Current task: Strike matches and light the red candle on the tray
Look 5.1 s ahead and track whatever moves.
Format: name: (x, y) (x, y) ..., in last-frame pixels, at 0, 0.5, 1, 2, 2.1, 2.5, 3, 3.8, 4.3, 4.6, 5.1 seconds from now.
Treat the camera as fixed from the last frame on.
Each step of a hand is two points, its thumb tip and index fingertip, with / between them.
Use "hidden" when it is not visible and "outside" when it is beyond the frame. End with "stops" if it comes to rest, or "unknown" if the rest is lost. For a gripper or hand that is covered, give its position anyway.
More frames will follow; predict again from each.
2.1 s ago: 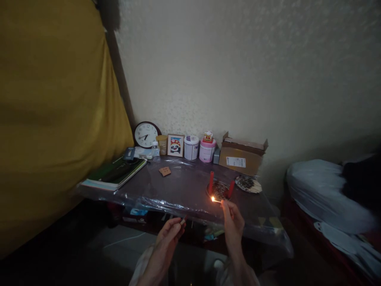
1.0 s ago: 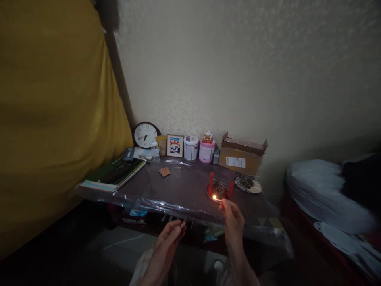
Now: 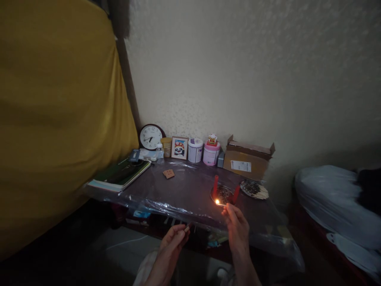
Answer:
wooden match: (221, 205) (222, 203) (224, 199) (218, 196) (217, 196) (217, 185) (223, 171) (225, 176) stops
small brown matchbox: (186, 229) (187, 228) (190, 220) (194, 188) stops
left hand: (182, 231)/(185, 227) (184, 230)/(187, 226) (187, 221)/(190, 218) (193, 188)/(194, 187) (191, 188)/(193, 188) stops
right hand: (228, 208)/(227, 207) (229, 207)/(228, 207) (229, 202)/(230, 202) (223, 200)/(224, 200) (222, 199)/(223, 200) (223, 187)/(223, 189) (228, 175)/(229, 176) (230, 179)/(230, 181) (229, 179)/(228, 181) stops

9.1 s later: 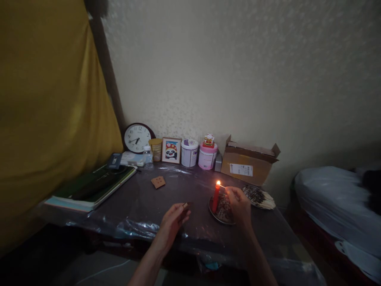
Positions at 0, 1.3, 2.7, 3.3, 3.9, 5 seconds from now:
wooden match: (222, 186) (214, 208) (323, 208) (274, 207) hidden hidden
small brown matchbox: (186, 207) (175, 205) (180, 207) (184, 209) (185, 210) (200, 235)
left hand: (182, 207)/(186, 206) (171, 204)/(175, 203) (176, 207)/(179, 206) (180, 209)/(183, 207) (182, 209)/(185, 207) (200, 240)/(200, 232)
right hand: (227, 189)/(225, 190) (225, 205)/(225, 212) (315, 214)/(301, 216) (281, 208)/(278, 209) (281, 202)/(278, 201) (201, 240)/(200, 231)

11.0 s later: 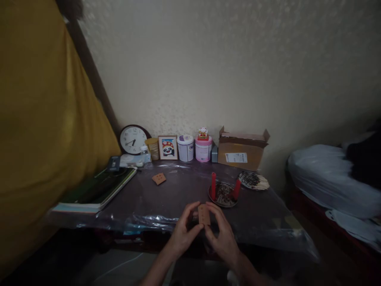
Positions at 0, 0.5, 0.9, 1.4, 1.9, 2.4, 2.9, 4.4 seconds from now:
small brown matchbox: (204, 214) (197, 214) (196, 216) (203, 233) (347, 262) (372, 276) hidden hidden
left hand: (202, 223)/(199, 203) (194, 216)/(196, 205) (192, 218)/(196, 202) (198, 229)/(204, 213) (202, 222)/(210, 217) (200, 221)/(207, 216) (196, 216)/(199, 215) (145, 202)/(146, 200)
right hand: (207, 224)/(205, 207) (200, 223)/(198, 212) (200, 225)/(198, 217) (206, 251)/(202, 228) (342, 252)/(342, 248) (376, 268)/(366, 263) (189, 221)/(186, 223) (158, 181)/(162, 179)

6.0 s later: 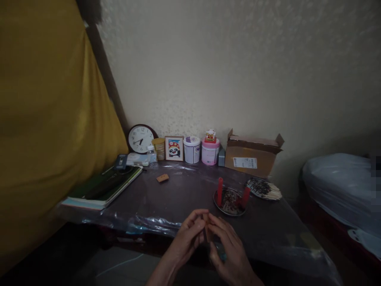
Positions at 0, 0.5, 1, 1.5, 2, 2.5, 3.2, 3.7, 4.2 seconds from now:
small brown matchbox: (207, 229) (197, 222) (200, 219) (208, 222) (206, 222) (205, 221) (205, 233) (204, 236) (204, 239)
left hand: (203, 221)/(207, 213) (205, 224)/(201, 209) (205, 222)/(202, 212) (200, 218)/(208, 212) (199, 216)/(206, 211) (199, 216)/(204, 208) (202, 222)/(211, 219) (201, 225)/(211, 222) (202, 227)/(212, 227)
right hand: (214, 242)/(207, 225) (209, 243)/(203, 218) (207, 238)/(207, 214) (213, 232)/(210, 210) (210, 230)/(208, 210) (211, 228)/(207, 213) (215, 221)/(214, 224) (217, 223)/(216, 227) (214, 229)/(210, 229)

